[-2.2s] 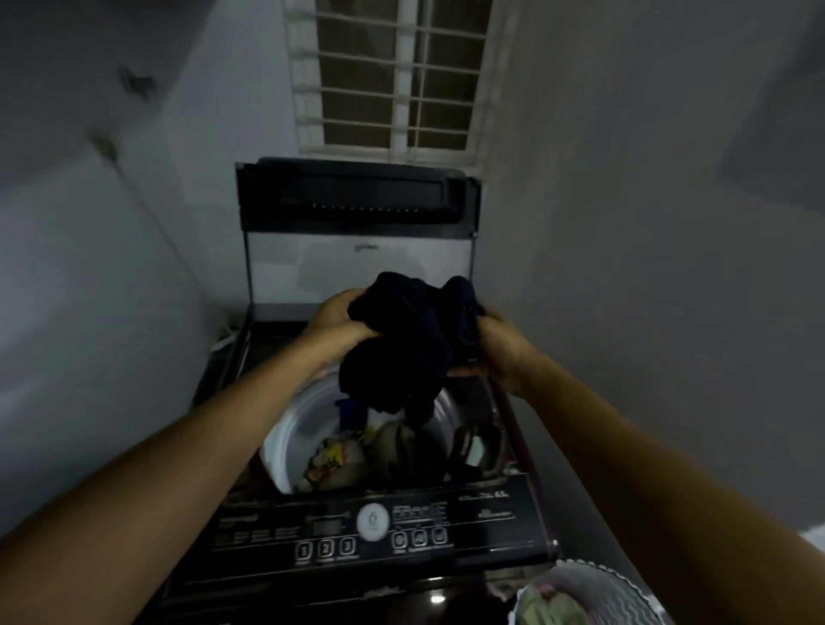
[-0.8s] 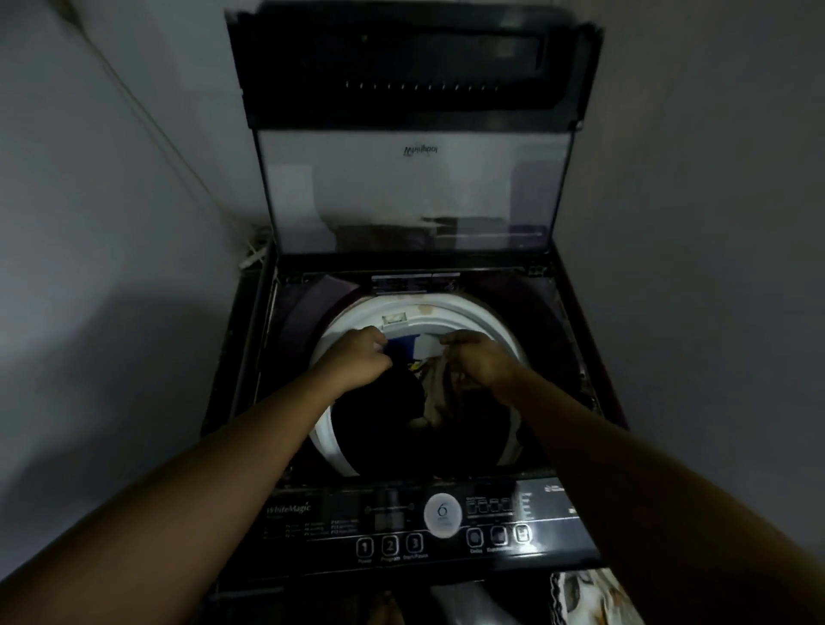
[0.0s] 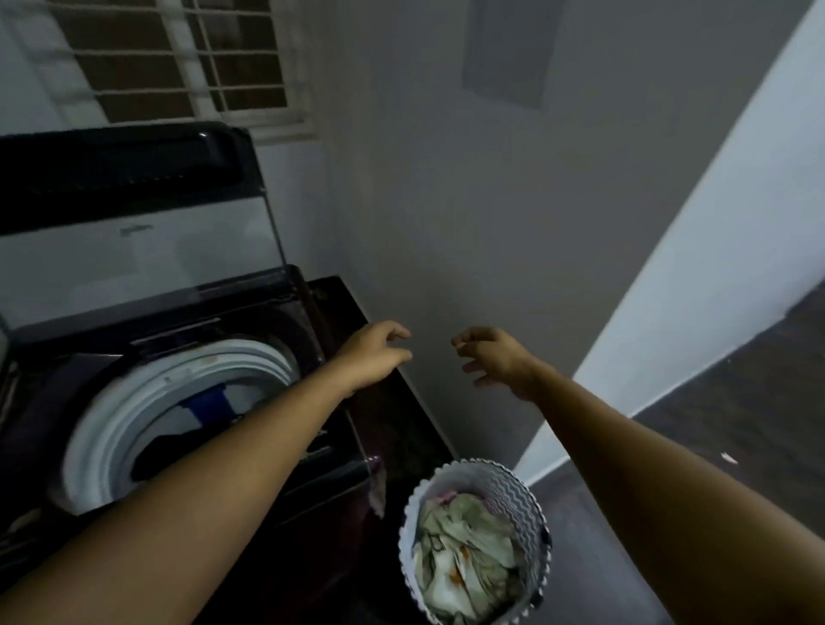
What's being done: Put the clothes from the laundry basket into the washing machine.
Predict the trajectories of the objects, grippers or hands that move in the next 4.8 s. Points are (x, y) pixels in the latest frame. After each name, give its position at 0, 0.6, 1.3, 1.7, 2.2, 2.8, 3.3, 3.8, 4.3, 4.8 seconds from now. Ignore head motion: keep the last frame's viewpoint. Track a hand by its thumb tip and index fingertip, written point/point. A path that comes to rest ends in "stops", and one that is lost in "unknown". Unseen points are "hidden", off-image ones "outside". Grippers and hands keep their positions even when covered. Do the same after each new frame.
pale green floral sheet: (464, 557) (464, 557) (464, 544) (469, 531) (473, 516) (485, 505) (487, 493) (485, 491) (493, 496) (511, 486)
left hand: (409, 351)/(410, 334) (477, 493)/(476, 483) (455, 566)/(441, 542) (455, 558)/(441, 518) (463, 517)/(439, 504) (455, 503)/(455, 503) (466, 478)/(467, 473) (456, 473)/(449, 453) (479, 478)/(473, 474) (485, 461)/(463, 435)
right hand: (461, 348)/(453, 347) (521, 489)/(519, 490) (464, 560)/(468, 538) (487, 517)/(478, 518) (503, 523)/(518, 502) (519, 524)/(506, 497) (504, 507)/(521, 466) (522, 488)/(520, 479) (509, 471)/(525, 453) (537, 438)/(534, 433)

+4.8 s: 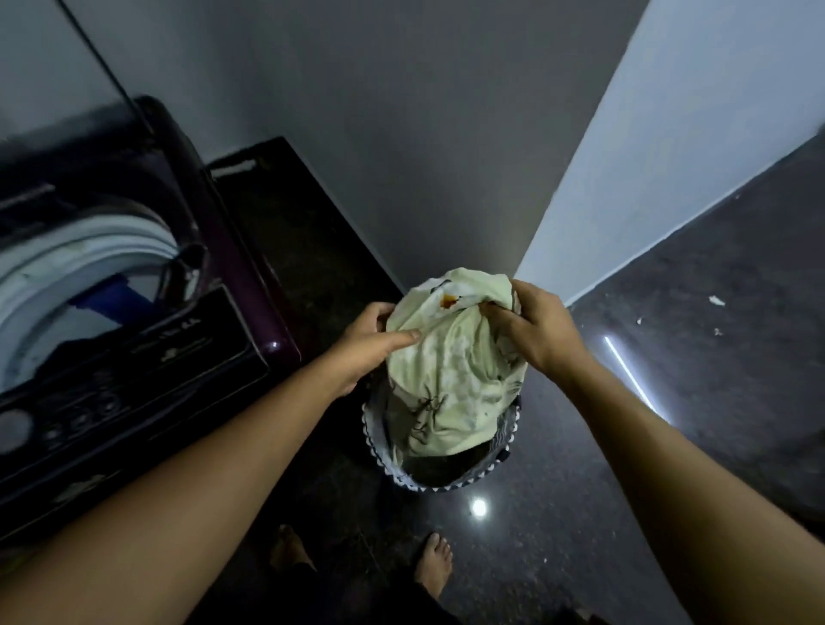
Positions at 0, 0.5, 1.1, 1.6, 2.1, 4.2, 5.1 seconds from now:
pale green floral sheet: (454, 361) (485, 295) outside outside outside (143, 357) (131, 315)
left hand: (425, 335)/(402, 307) (447, 167)/(406, 137) unknown
right hand: (487, 301)/(486, 296) (452, 75)/(471, 80) (469, 186)/(505, 133) outside outside (131, 351)/(136, 327) (266, 199)/(283, 146)

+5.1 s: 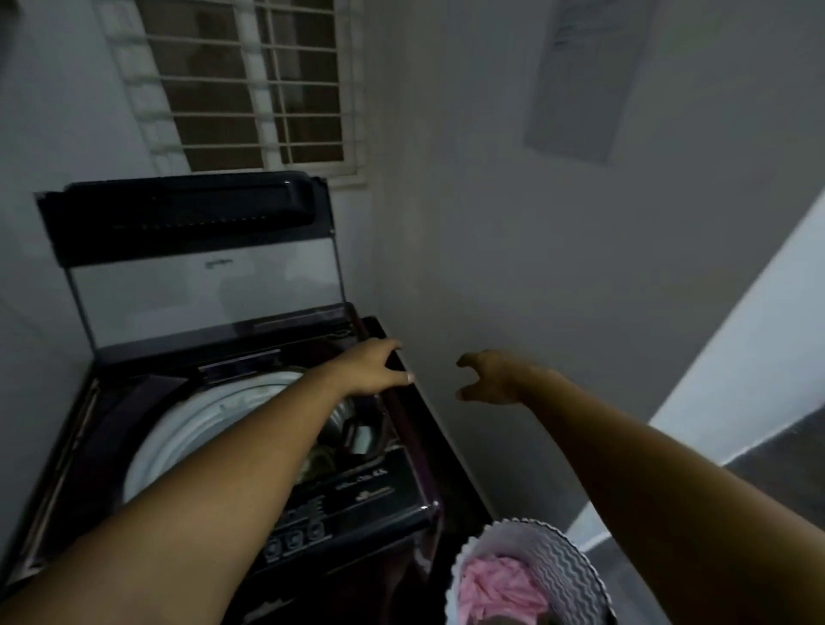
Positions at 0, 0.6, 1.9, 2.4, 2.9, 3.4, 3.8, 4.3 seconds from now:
pink satin cloth: (500, 589) (500, 589) (498, 579) (526, 582) (544, 564) (615, 598) (646, 516) (661, 405)
left hand: (414, 380)/(405, 346) (549, 524)/(534, 495) (489, 618)/(477, 599) (510, 618)/(480, 562) (517, 545)/(515, 549) (618, 523)/(637, 544) (595, 490)/(609, 435) (716, 429)/(673, 392)
right hand: (455, 392)/(462, 357) (580, 525)/(579, 498) (497, 599)/(500, 588) (559, 570)/(542, 556) (594, 595)/(597, 610) (600, 620)/(600, 539) (679, 520)/(652, 484) (722, 366)/(687, 326)

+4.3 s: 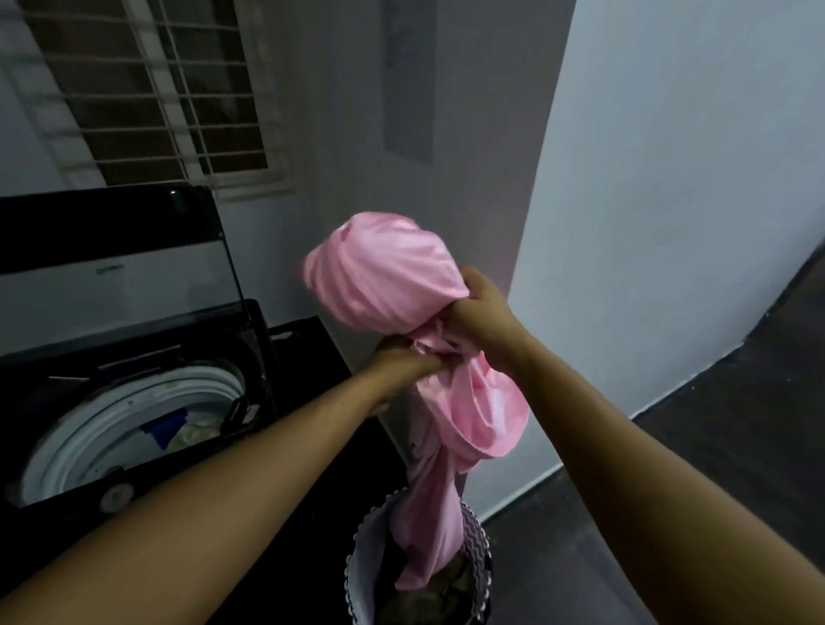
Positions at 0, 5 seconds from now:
pink satin cloth: (425, 348) (158, 465)
left hand: (459, 361)/(444, 339) (158, 457)/(151, 441)
right hand: (443, 312)/(436, 287) (181, 451)/(195, 430)

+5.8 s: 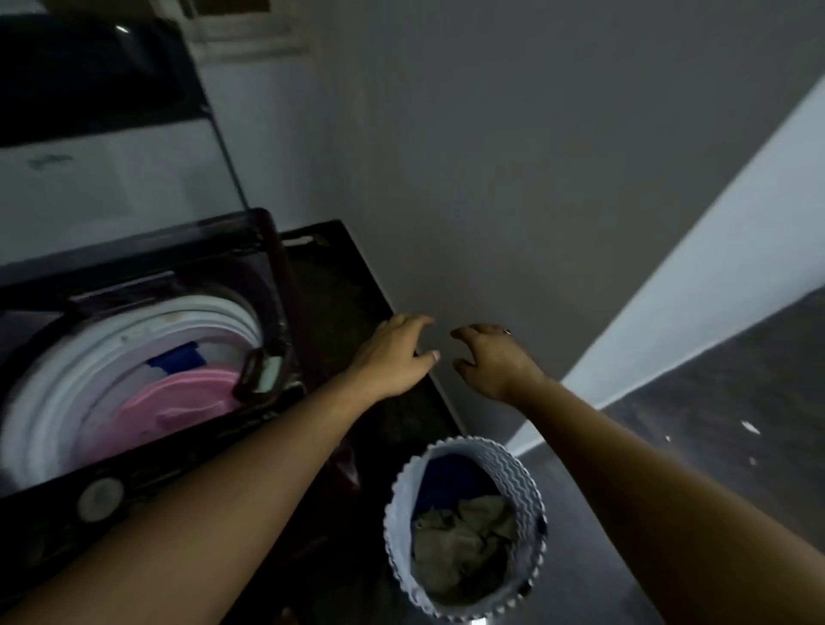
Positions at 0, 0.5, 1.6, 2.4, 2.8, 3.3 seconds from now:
large khaki garment: (458, 544) (458, 544) (468, 511) (503, 521) (573, 479) (590, 442)
left hand: (437, 351)/(429, 317) (461, 493)/(454, 468) (450, 510)/(451, 479) (503, 454)/(494, 419) (586, 370)/(582, 316) (483, 372)/(470, 270)
right hand: (454, 362)/(454, 328) (493, 512)/(493, 488) (476, 507)/(473, 509) (559, 514)/(576, 419) (628, 418)/(614, 393) (746, 306)/(710, 292)

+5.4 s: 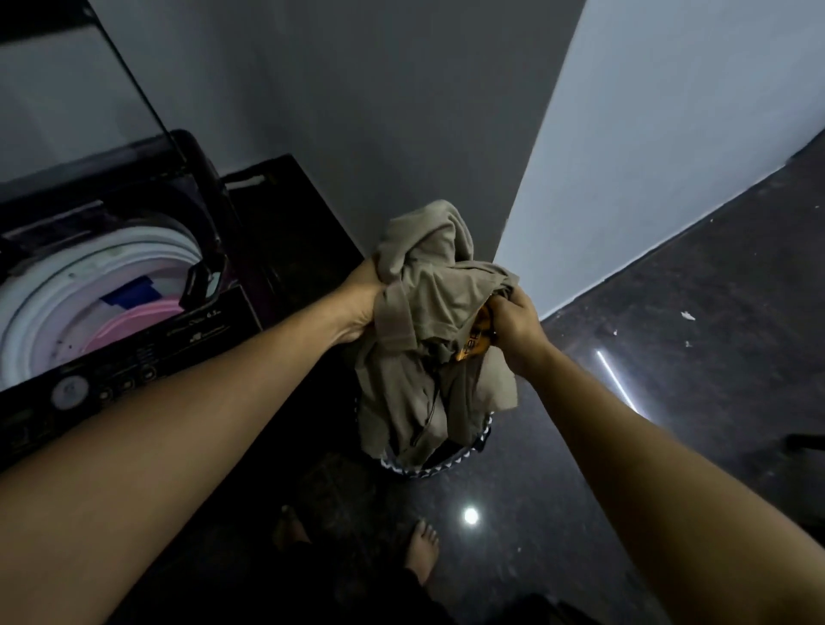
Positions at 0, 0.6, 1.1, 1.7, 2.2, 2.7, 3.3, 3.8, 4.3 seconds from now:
large khaki garment: (419, 322) (395, 335) (403, 345) (374, 303) (402, 241) (362, 207) (360, 184) (349, 210) (152, 31)
olive garment with orange print: (480, 350) (474, 364) (491, 373) (468, 377) (413, 436) stops
left hand: (402, 266)/(406, 261) (382, 298)/(377, 279) (395, 324)/(397, 288) (366, 248)/(356, 229) (391, 186)/(387, 167) (300, 122)/(334, 114) (251, 126)/(277, 114) (387, 197)/(287, 8) outside
right hand: (490, 303)/(475, 287) (491, 328)/(481, 312) (533, 341)/(529, 350) (483, 383)/(480, 374) (423, 361)/(458, 297) (435, 259)/(447, 245) (478, 208)/(450, 183) (373, 78)/(370, 76) (275, 230)/(320, 115)

